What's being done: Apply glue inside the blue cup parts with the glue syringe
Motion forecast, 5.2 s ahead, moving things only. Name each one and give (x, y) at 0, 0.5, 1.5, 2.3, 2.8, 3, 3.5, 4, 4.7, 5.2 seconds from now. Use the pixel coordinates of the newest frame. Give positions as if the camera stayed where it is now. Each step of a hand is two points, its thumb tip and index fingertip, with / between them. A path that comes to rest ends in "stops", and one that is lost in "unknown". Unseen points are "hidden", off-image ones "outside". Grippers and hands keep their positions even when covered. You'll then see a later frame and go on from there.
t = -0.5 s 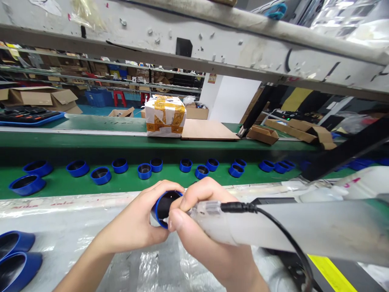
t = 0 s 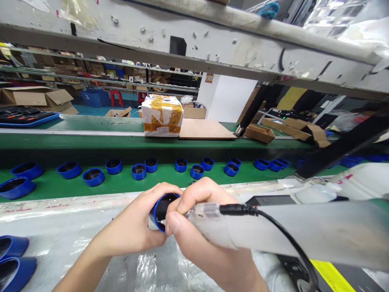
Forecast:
glue syringe: (274, 227) (275, 219) (286, 205) (238, 221) (239, 190) (244, 168) (238, 176) (234, 177) (234, 180) (233, 186)
blue cup part: (166, 214) (168, 219) (163, 201) (51, 182) (25, 182) stops
blue cup part: (94, 177) (94, 177) (94, 177) (94, 177) (71, 170) (99, 154) (159, 190) (156, 193) (148, 189) (140, 188)
right hand: (166, 218)/(177, 214) (172, 202)/(182, 206) (199, 180)/(213, 182) (192, 202)/(198, 204) (199, 173)/(209, 175) (194, 155)/(208, 158) (176, 166)/(188, 167) (175, 167)/(185, 168) (172, 170)/(181, 174) (167, 176)/(176, 179)

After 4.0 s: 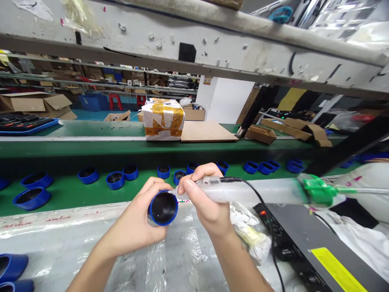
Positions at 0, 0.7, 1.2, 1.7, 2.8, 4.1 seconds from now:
glue syringe: (249, 191) (250, 196) (250, 203) (254, 206) (257, 220) (263, 220)
blue cup part: (163, 208) (157, 205) (150, 205) (146, 204) (148, 206) (160, 226)
left hand: (161, 221)/(175, 196) (154, 220)/(169, 196) (146, 219)/(164, 195) (143, 219)/(161, 193) (149, 218)/(165, 193) (156, 241)/(171, 220)
right hand: (183, 180)/(194, 180) (180, 183)/(190, 187) (175, 191)/(185, 195) (170, 197)/(180, 200) (157, 214)/(167, 215) (166, 206)/(179, 207)

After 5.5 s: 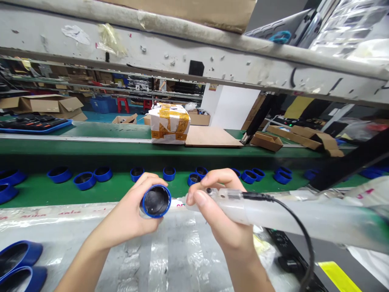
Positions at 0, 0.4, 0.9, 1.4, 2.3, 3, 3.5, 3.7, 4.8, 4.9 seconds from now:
glue syringe: (277, 213) (268, 202) (266, 200) (267, 198) (279, 205) (285, 208) (280, 211) (279, 214) (277, 220) (275, 220)
blue cup part: (156, 201) (66, 187) (59, 189) (33, 194) stops
blue cup part: (84, 180) (84, 180) (74, 180) (172, 196) (176, 205) (174, 202) (166, 200) (164, 199) (165, 202) (166, 203)
left hand: (158, 211)/(168, 189) (79, 181)/(61, 180) (84, 176)/(72, 172) (178, 210)/(179, 184) (177, 221)/(184, 192) (172, 217)/(179, 188) (167, 214)/(173, 185) (164, 213)/(171, 184) (164, 214)/(174, 185) (165, 215)/(175, 186)
right hand: (193, 192)/(204, 187) (217, 181)/(218, 181) (217, 178)/(223, 183) (204, 178)/(218, 179) (202, 182)/(216, 185) (201, 185)/(214, 188) (194, 190)/(206, 193) (191, 195)/(201, 196) (177, 213)/(187, 213) (175, 212)/(185, 212)

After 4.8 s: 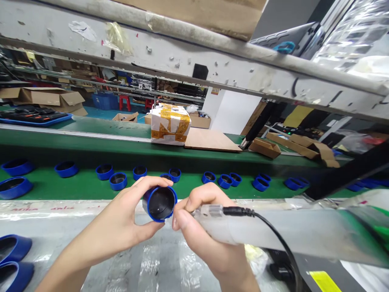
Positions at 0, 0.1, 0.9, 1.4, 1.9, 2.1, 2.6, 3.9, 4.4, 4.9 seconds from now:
glue syringe: (270, 227) (269, 227) (269, 225) (271, 218) (279, 215) (279, 221) (257, 203) (268, 206) (267, 206) (270, 209)
blue cup part: (160, 203) (162, 204) (174, 216) (179, 220) (181, 220) (165, 201) (74, 181) (52, 184) stops
blue cup part: (105, 171) (105, 171) (105, 171) (105, 171) (105, 171) (105, 171) (105, 171) (177, 194) (186, 204) (184, 204)
left hand: (159, 215)/(171, 186) (160, 216)/(171, 187) (171, 232)/(183, 205) (170, 233)/(183, 204) (168, 238)/(180, 205) (164, 211)/(162, 174) (84, 177)/(71, 173) (175, 211)/(179, 182) (174, 220)/(189, 191) (171, 220)/(186, 191)
right hand: (172, 214)/(181, 215) (170, 213)/(179, 214) (175, 210)/(185, 209) (181, 201)/(196, 200) (191, 192)/(203, 194) (197, 190)/(208, 189) (208, 176)/(213, 181) (200, 180)/(205, 183) (195, 183)/(207, 185) (196, 183)/(205, 187)

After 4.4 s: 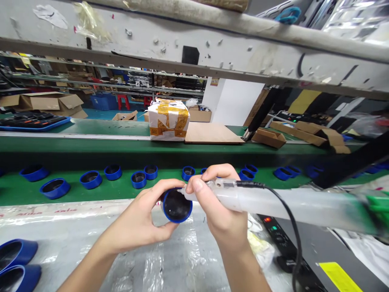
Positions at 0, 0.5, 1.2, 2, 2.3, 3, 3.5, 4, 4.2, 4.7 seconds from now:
glue syringe: (270, 202) (274, 205) (281, 214) (275, 216) (271, 218) (264, 219) (267, 217) (274, 211) (277, 209) (279, 207)
blue cup part: (177, 205) (174, 205) (165, 198) (161, 196) (162, 198) (169, 206) (173, 214) (177, 215) (178, 214) (168, 202)
left hand: (175, 218)/(187, 187) (171, 219)/(185, 188) (163, 212)/(176, 182) (160, 208)/(175, 179) (162, 209)/(178, 181) (170, 215)/(189, 189) (167, 223)/(195, 195) (173, 228)/(191, 191) (172, 226)/(191, 186) (167, 208)/(174, 172)
right hand: (192, 180)/(205, 181) (193, 180)/(202, 184) (190, 184)/(197, 189) (180, 195)/(188, 202) (175, 202)/(184, 206) (169, 205)/(178, 210) (173, 200)/(182, 203) (182, 190)/(193, 195) (188, 187)/(198, 193) (199, 179)/(211, 176)

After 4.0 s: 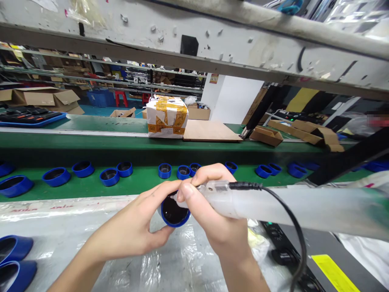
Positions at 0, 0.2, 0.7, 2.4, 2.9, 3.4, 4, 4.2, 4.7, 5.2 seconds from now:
glue syringe: (270, 204) (273, 202) (276, 200) hidden hidden hidden (292, 211) (295, 209) (298, 209) (292, 212)
blue cup part: (174, 209) (175, 208) (167, 196) (32, 187) stops
blue cup part: (83, 169) (83, 169) (83, 169) hidden hidden (158, 197) (179, 201) (178, 201) (174, 197) (167, 193)
left hand: (170, 223)/(189, 186) (169, 221)/(189, 181) (165, 203)/(171, 168) unknown
right hand: (179, 185)/(190, 189) (185, 182)/(196, 187) (196, 174)/(208, 170) unknown

